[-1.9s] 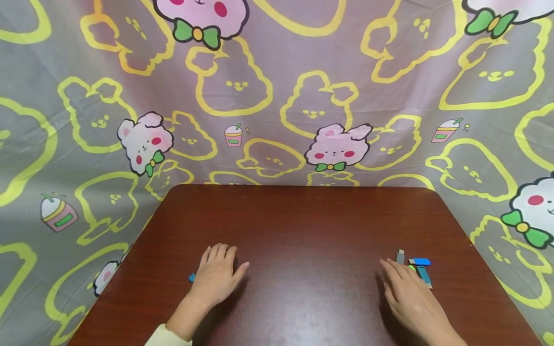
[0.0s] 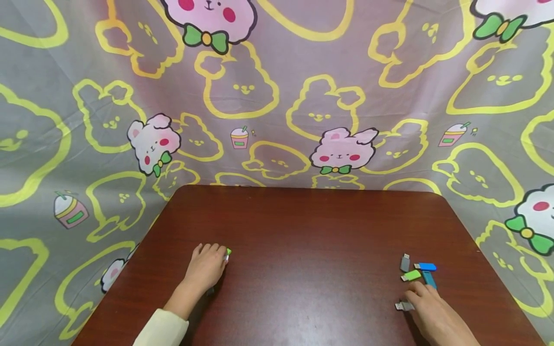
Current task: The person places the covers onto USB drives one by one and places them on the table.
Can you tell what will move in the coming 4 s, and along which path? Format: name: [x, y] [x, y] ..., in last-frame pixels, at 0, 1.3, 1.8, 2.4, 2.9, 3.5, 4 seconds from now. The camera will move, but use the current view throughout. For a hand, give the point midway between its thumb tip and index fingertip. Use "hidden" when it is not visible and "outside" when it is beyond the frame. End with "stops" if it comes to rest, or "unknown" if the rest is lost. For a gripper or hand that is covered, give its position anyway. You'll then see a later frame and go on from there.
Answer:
white USB cap: [226, 258] [234, 254] [248, 259] [258, 260] [268, 260] [275, 258] [284, 261]
white USB drive: [404, 307] [392, 299] [383, 298] [372, 294] [363, 287] [354, 283] [342, 276]
left hand: [224, 261] [234, 259] [250, 261] [262, 261] [272, 262] [278, 260] [287, 262]
right hand: [403, 310] [392, 307] [384, 306] [374, 302] [364, 291] [355, 287] [343, 278]

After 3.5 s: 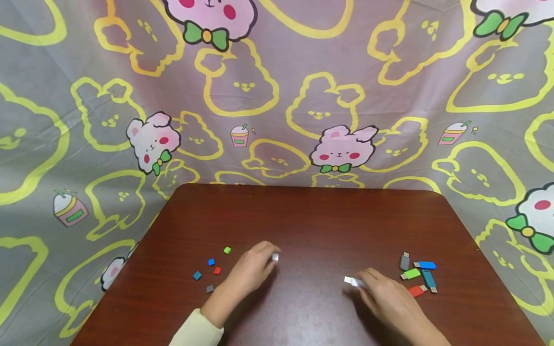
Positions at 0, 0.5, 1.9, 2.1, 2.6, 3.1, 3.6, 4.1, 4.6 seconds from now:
white USB cap: [275, 257] [285, 259] [306, 266] [307, 267] [312, 267] [313, 267] stops
white USB drive: [354, 282] [343, 275] [328, 269] stops
left hand: [278, 259] [288, 261] [309, 268] [310, 269] [314, 270] [315, 271] stops
right hand: [356, 286] [344, 277] [330, 272] [328, 271] stops

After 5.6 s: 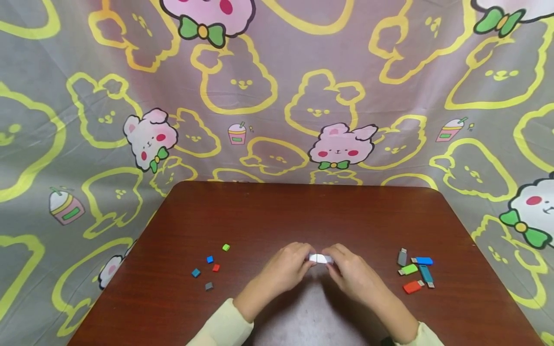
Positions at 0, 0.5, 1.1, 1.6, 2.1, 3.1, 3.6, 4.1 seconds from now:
left hand: [315, 260] [314, 254] [311, 253] [310, 256] [310, 256] [289, 256] [266, 255] [247, 252]
right hand: [324, 262] [326, 256] [325, 255] [325, 257] [326, 257] [346, 258] [364, 263] [384, 267]

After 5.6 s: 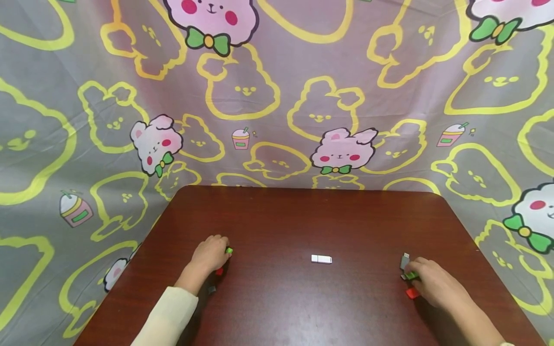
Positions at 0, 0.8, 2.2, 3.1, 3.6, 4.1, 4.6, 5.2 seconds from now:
green USB cap: [229, 251] [230, 250] [276, 261] [299, 267] [306, 269] [310, 270] [314, 271] [316, 272]
green USB drive: [410, 276] [409, 275] [372, 268] [350, 269] [336, 271] [333, 271] stops
left hand: [227, 254] [226, 253] [279, 263] [303, 271] [309, 273] [312, 274] [316, 276] [319, 276]
right hand: [410, 282] [410, 280] [372, 272] [350, 274] [335, 274] [332, 274] stops

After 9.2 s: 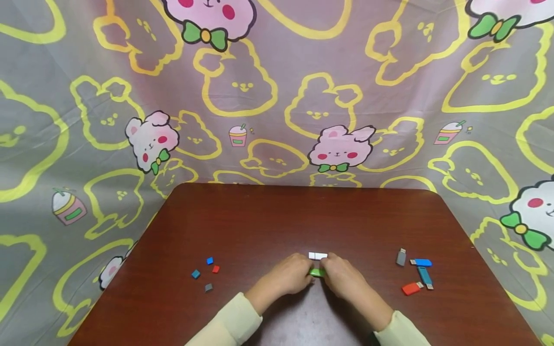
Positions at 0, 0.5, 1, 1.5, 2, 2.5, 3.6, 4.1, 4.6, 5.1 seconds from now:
left hand: [311, 281] [310, 279] [286, 269] [268, 271] [252, 269] [231, 270] [215, 271] stops
right hand: [326, 276] [326, 275] [348, 275] [369, 277] [392, 279] [409, 285] [411, 285] [407, 287] [407, 288] [413, 288]

